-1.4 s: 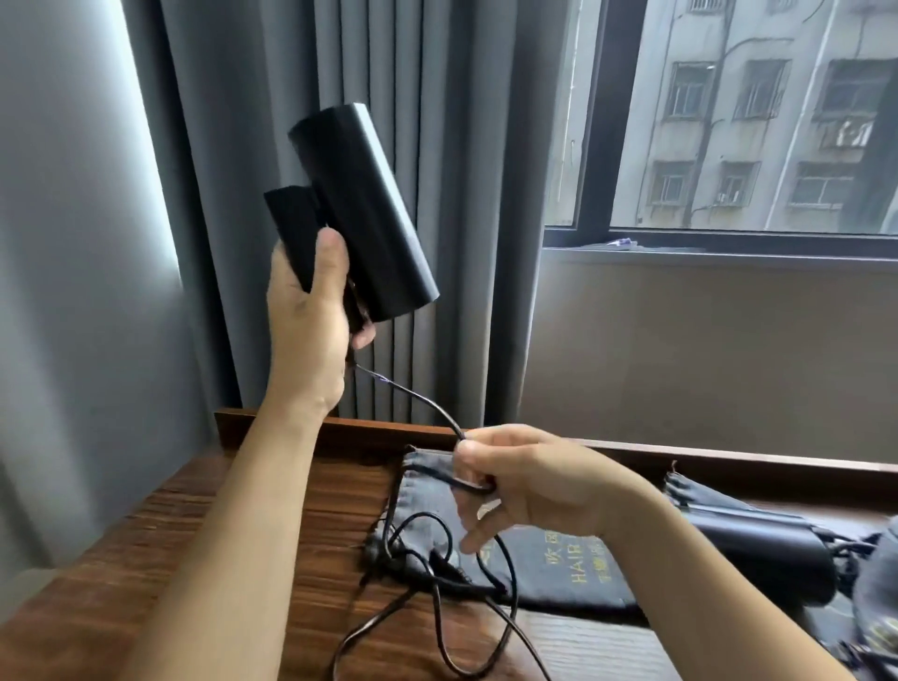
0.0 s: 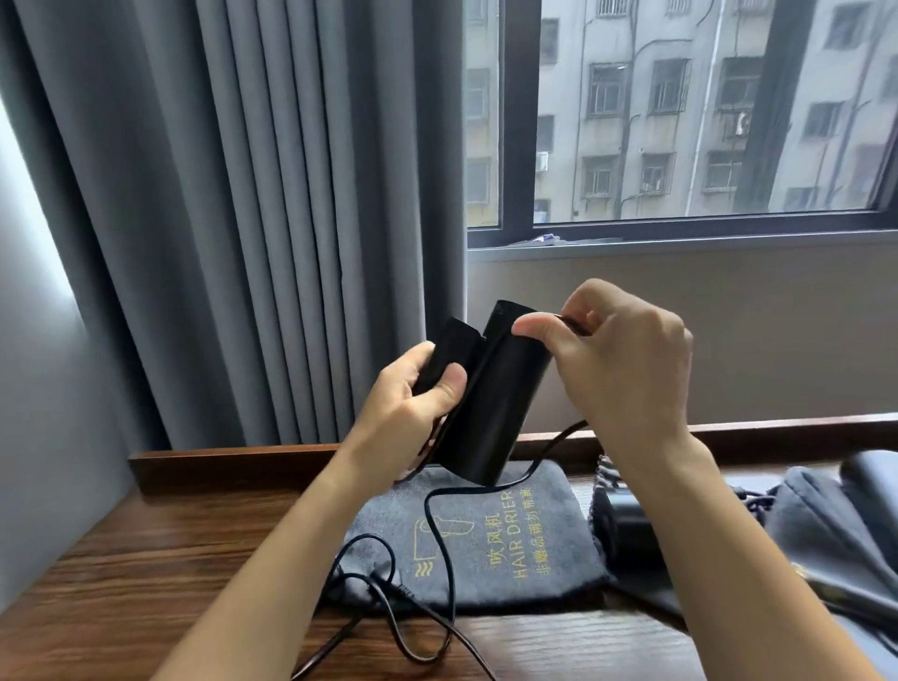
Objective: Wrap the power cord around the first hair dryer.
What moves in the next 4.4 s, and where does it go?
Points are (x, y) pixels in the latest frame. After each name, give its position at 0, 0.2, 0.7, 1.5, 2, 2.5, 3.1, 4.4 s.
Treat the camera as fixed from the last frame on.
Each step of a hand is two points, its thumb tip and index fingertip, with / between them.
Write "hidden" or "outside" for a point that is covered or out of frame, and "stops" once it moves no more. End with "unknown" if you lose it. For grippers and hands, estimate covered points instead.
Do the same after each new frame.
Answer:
black folding hair dryer with cord: (488, 393) (494, 405) (510, 419) (345, 301) (330, 294) (470, 418) (503, 430) (377, 331)
left hand: (465, 363)/(472, 369) (488, 381)/(483, 378) (476, 378)/(500, 375) (316, 294)/(325, 288) (307, 284)/(310, 301) (460, 395)/(458, 389) (487, 374)/(494, 391) (365, 311)/(359, 323)
right hand: (511, 314)/(569, 332) (524, 321)/(569, 332) (558, 311)/(551, 327) (399, 468)/(370, 477) (505, 450)/(513, 478) (552, 321)/(561, 324) (549, 305)/(556, 325) (450, 427)/(474, 430)

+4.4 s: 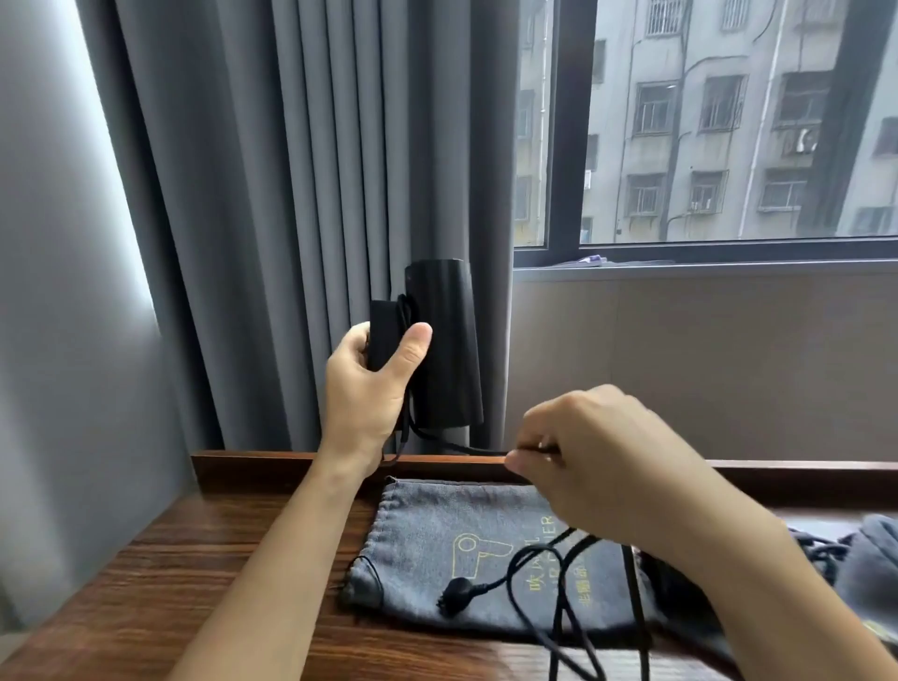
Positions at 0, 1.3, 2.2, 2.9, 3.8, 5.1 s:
black folding hair dryer with cord: (432, 348) (541, 422) (406, 316) (485, 368) (523, 443) (493, 335)
left hand: (423, 330)/(415, 340) (522, 378)/(525, 367) (378, 300)/(361, 297) (481, 346)/(446, 316) (524, 411)/(507, 372) (452, 323)/(494, 323)
right hand: (503, 446)/(526, 451) (591, 368)/(582, 366) (506, 482)/(499, 487) (547, 422)/(582, 426) (628, 317)/(649, 358) (574, 417)/(537, 527)

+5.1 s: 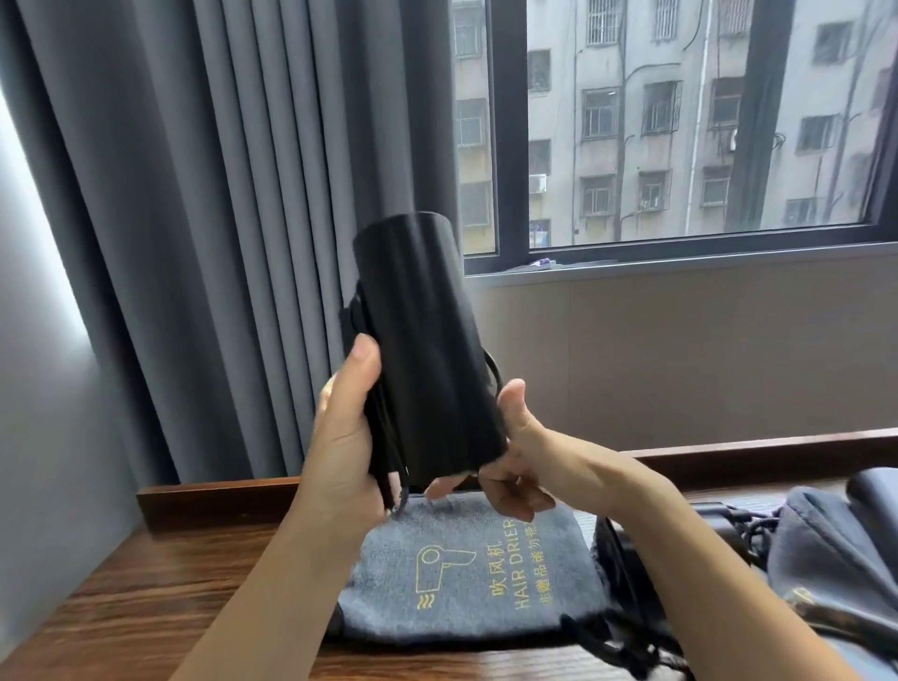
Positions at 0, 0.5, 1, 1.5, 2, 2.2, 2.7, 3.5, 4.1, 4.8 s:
black folding hair dryer with cord: (422, 351) (342, 328) (364, 331) (380, 351) (460, 451) (486, 467) (503, 488) (336, 305) (300, 308) (319, 320)
left hand: (380, 342)/(425, 338) (308, 320)/(338, 314) (338, 325)/(341, 315) (382, 349)/(347, 335) (466, 454)/(454, 403) (486, 454)/(480, 411) (499, 453)/(499, 431) (279, 301)/(316, 281) (276, 299)/(285, 325) (301, 312)/(295, 338)
right hand: (504, 425)/(487, 534) (453, 457)/(429, 462) (423, 523)/(427, 522) (485, 476)/(499, 481) (521, 356)/(522, 365) (548, 344)/(551, 346) (554, 341)/(537, 350) (444, 468)/(440, 485) (372, 519)/(342, 484) (438, 446)/(431, 480)

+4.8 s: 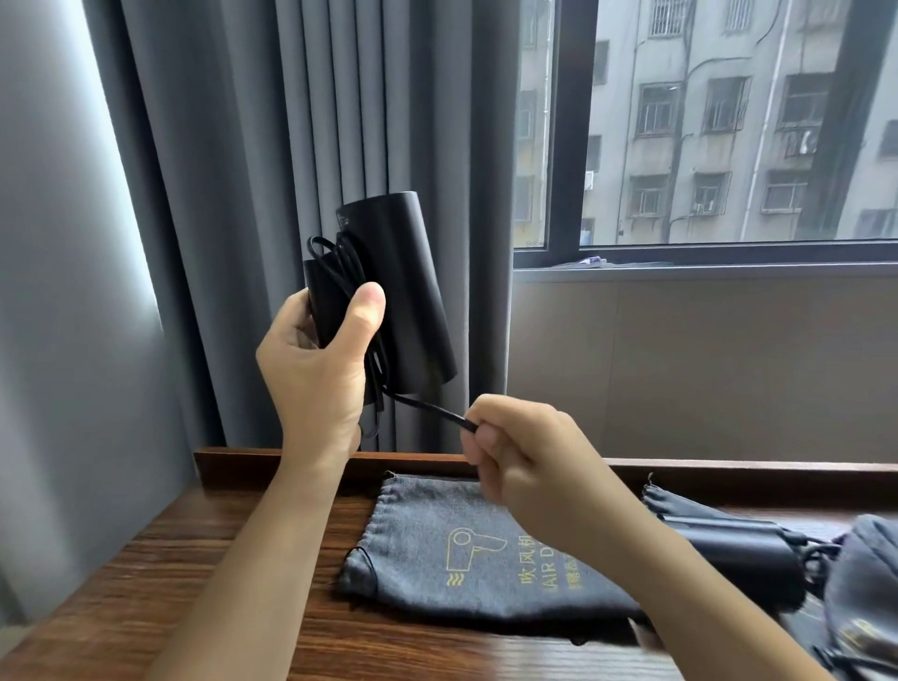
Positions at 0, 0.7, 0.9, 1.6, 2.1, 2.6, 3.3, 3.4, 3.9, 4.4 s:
black folding hair dryer with cord: (387, 299) (424, 329) (491, 383) (568, 476) (479, 339) (447, 329) (435, 352) (443, 400) (482, 488) (520, 501)
left hand: (371, 290)/(365, 315) (419, 315)/(402, 328) (486, 362)/(473, 354) (548, 449)/(552, 411) (462, 339)/(478, 333) (418, 317)/(429, 320) (414, 347)/(411, 350) (421, 392)/(417, 394) (466, 476)/(447, 473) (478, 502)/(473, 468)
right hand: (494, 431)/(485, 463) (529, 385)/(509, 403) (519, 366)/(575, 380) (609, 349)/(606, 374) (499, 427)/(481, 420) (433, 436)/(455, 425) (464, 466)/(512, 445) (519, 470)/(565, 446) (491, 552)/(470, 504) (521, 545)/(506, 496)

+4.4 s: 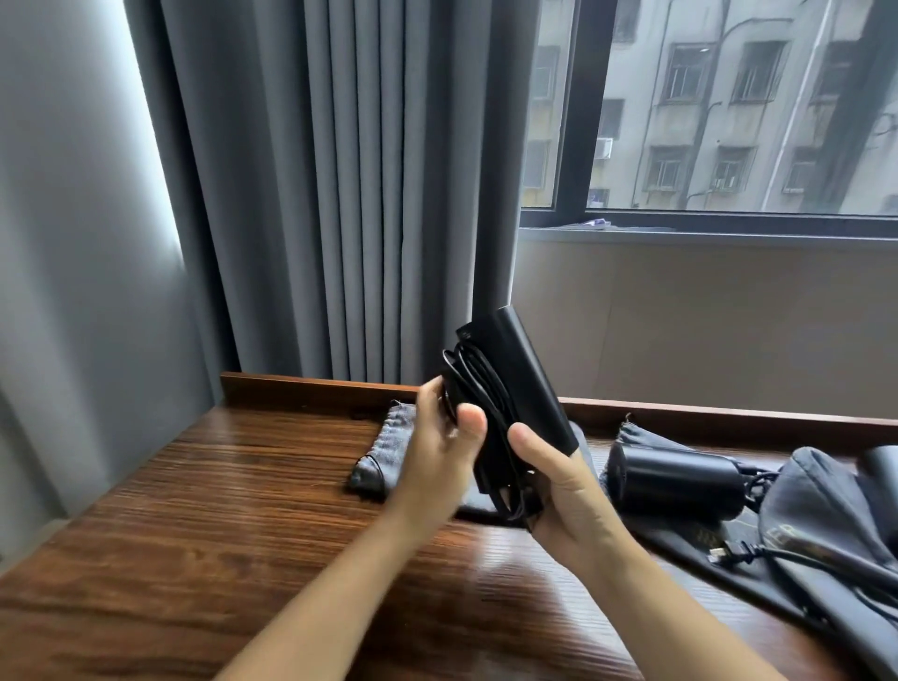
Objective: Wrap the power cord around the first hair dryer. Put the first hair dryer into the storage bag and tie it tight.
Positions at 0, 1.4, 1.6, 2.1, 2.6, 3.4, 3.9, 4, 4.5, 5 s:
black folding hair dryer with cord: (508, 404) (553, 395) (572, 381) (619, 395) (549, 457) (515, 497) (555, 608) (531, 637) (496, 651) (503, 610)
gray drawstring storage bag: (470, 470) (406, 386) (447, 371) (451, 441) (437, 468) (430, 501) (385, 538) (387, 525) (366, 517) (343, 542)
left hand: (473, 397)/(471, 382) (392, 256)/(415, 255) (407, 345)/(439, 370) (407, 466)/(393, 453) (420, 502)/(399, 509) (415, 525)/(401, 522) (383, 579)/(374, 570) (375, 575)/(400, 522) (371, 604)/(442, 492) (430, 609)/(506, 535)
right hand: (506, 436)/(497, 403) (545, 412)/(532, 398) (576, 403)/(563, 379) (634, 481)/(633, 389) (575, 518)/(561, 443) (544, 559)/(552, 467) outside/(574, 570) outside/(549, 607) (494, 669)/(502, 628) (466, 604)/(465, 570)

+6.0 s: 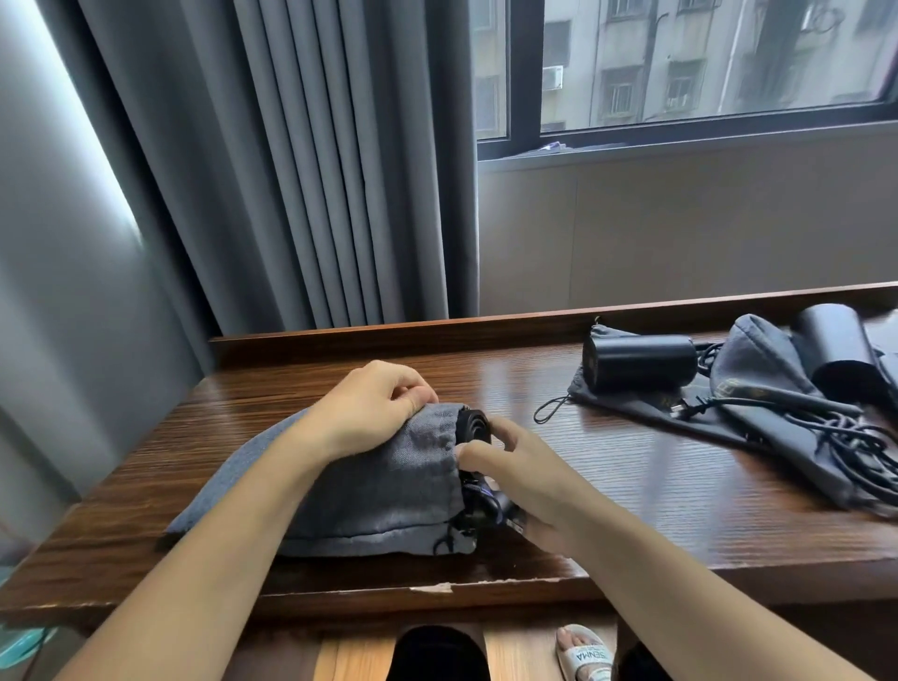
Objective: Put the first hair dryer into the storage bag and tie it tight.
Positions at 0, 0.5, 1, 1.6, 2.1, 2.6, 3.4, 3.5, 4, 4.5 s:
gray drawstring storage bag: (365, 484) (445, 484) (477, 458) (477, 451) (466, 300) (480, 332) (473, 338) (475, 336) (497, 339) (493, 334)
left hand: (428, 392)/(439, 403) (524, 388)/(535, 407) (416, 501)/(475, 417) (457, 548)/(434, 530) (367, 197)/(369, 206) (403, 214)/(405, 225) (399, 228)/(411, 233) (404, 224)/(411, 230) (444, 230)/(444, 236) (424, 228)/(425, 235)

